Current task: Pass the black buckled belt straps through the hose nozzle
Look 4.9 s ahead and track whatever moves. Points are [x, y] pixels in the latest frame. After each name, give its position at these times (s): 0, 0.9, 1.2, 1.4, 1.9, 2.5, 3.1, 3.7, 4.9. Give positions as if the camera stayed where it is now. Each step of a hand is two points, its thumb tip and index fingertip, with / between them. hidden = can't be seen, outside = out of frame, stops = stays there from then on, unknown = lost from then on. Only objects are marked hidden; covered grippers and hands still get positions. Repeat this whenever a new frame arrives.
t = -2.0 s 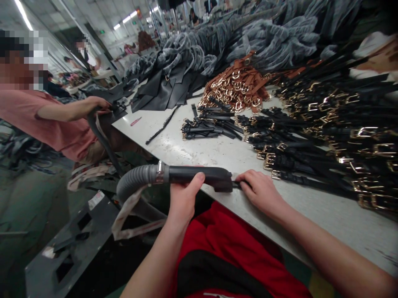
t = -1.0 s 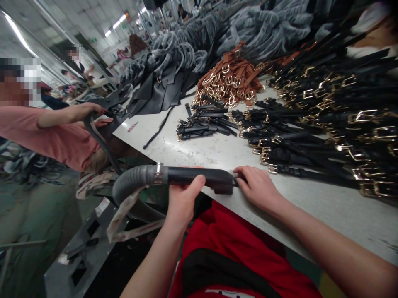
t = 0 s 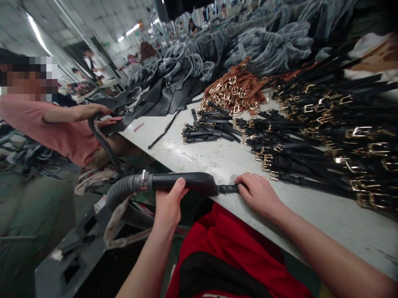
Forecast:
black nozzle with gray ribbed hose: [183, 182] [167, 204] [166, 207] [165, 207] [164, 210] [161, 217] [173, 209] [212, 187] [168, 207]
black strap with gold buckle: [236, 189] [237, 189] [237, 189] [237, 189] [237, 189] [237, 190] [237, 190] [246, 187] [238, 189]
left hand: [187, 178]/[180, 175] [169, 202]/[163, 196] [167, 205]/[163, 198] [166, 206]/[161, 199] [164, 208]/[159, 202] [160, 216]/[156, 208] [174, 208]/[171, 200] [210, 186]/[202, 180] [165, 205]/[161, 199]
right hand: [240, 186]/[237, 186] [231, 189]/[233, 192] [232, 188]/[233, 193] [233, 187]/[234, 192] [232, 189]/[233, 194] [235, 189]/[236, 194] [236, 185]/[236, 186] [242, 185]/[240, 185] [235, 193]/[233, 192]

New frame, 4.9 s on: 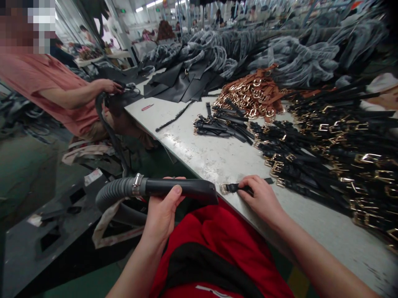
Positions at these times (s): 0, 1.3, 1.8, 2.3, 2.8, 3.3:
black nozzle with gray ribbed hose: [180, 189] [215, 170] [185, 169] [185, 180] [209, 180] [226, 178]
black strap with gold buckle: [244, 186] [248, 187] [246, 186] [248, 193] [248, 195] [253, 192]
left hand: [180, 186]/[173, 181] [220, 168]/[212, 165] [186, 165]/[181, 165] [178, 176]/[174, 172] [216, 178]/[206, 172] [225, 179]/[214, 171]
right hand: [241, 190]/[239, 188] [249, 188]/[245, 184] [247, 188]/[244, 183] [248, 194]/[247, 188] [251, 192]/[247, 193] [253, 192]/[248, 192]

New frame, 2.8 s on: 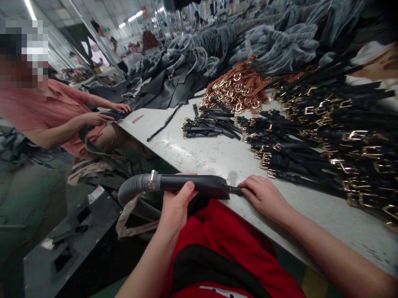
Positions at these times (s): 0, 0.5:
black nozzle with gray ribbed hose: [193, 184] [207, 180]

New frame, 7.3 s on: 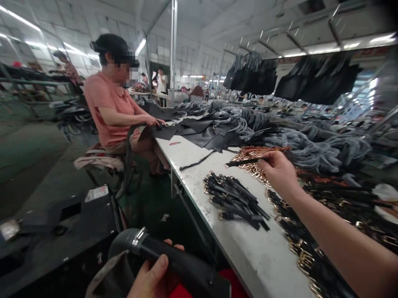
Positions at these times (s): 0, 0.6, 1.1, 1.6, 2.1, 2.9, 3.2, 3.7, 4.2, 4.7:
black nozzle with gray ribbed hose: hidden outside outside [228, 238] [251, 233] [228, 224] [231, 225] [243, 235] [237, 228] [217, 247]
black strap with gold buckle: [252, 161] [262, 267] [257, 262] [257, 259] [257, 254] [257, 257] [257, 256] [260, 261] [259, 259] [264, 269]
right hand: [257, 160]/[260, 159] [291, 293]/[282, 291] [248, 263]/[245, 246] [252, 258]/[246, 248] [255, 259]/[249, 239] [252, 257]/[248, 250] [251, 257]/[248, 250] [253, 258]/[250, 251] [253, 257]/[249, 250] [260, 271]/[259, 263]

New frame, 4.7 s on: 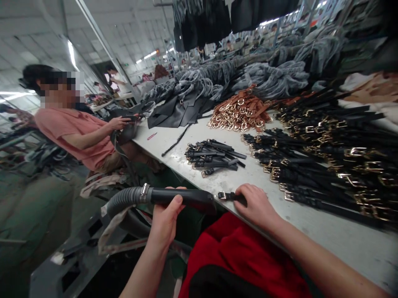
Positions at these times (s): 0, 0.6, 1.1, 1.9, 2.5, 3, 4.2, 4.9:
black nozzle with gray ribbed hose: [181, 198] [181, 193] [180, 200] [215, 185] [185, 192] [175, 200] [173, 201] [204, 181]
black strap with gold buckle: [239, 197] [239, 197] [238, 196] [245, 194] [237, 195] [259, 191] [230, 189] [238, 191]
left hand: [179, 195]/[174, 190] [177, 191]/[173, 187] [173, 197]/[168, 193] [213, 186]/[207, 181] [187, 189]/[182, 185] [173, 195]/[169, 192] [168, 199]/[164, 196] [201, 180]/[196, 177]
right hand: [237, 199]/[236, 195] [234, 199]/[230, 191] [220, 196]/[226, 196] [240, 196]/[234, 186] [237, 197]/[236, 193] [260, 193]/[254, 193] [230, 190]/[228, 188] [234, 194]/[232, 193]

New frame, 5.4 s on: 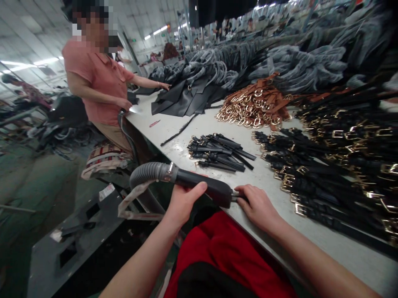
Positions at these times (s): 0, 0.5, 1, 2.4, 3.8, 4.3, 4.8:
black nozzle with gray ribbed hose: [203, 185] [207, 181] [201, 184] [200, 180] [170, 204] [197, 199] [218, 199]
black strap with gold buckle: [240, 195] [241, 191] [240, 193] [239, 197] [237, 200] [248, 206] [250, 203]
left hand: [207, 182]/[201, 177] [207, 180]/[203, 175] [198, 180]/[195, 177] [211, 175]/[206, 174] [169, 200]/[164, 193] [199, 200]/[190, 192] [221, 204]/[212, 194]
right hand: [239, 197]/[235, 192] [239, 196]/[234, 188] [239, 196]/[234, 188] [237, 197]/[234, 186] [241, 203]/[237, 202] [248, 209]/[237, 198] [248, 207]/[240, 193]

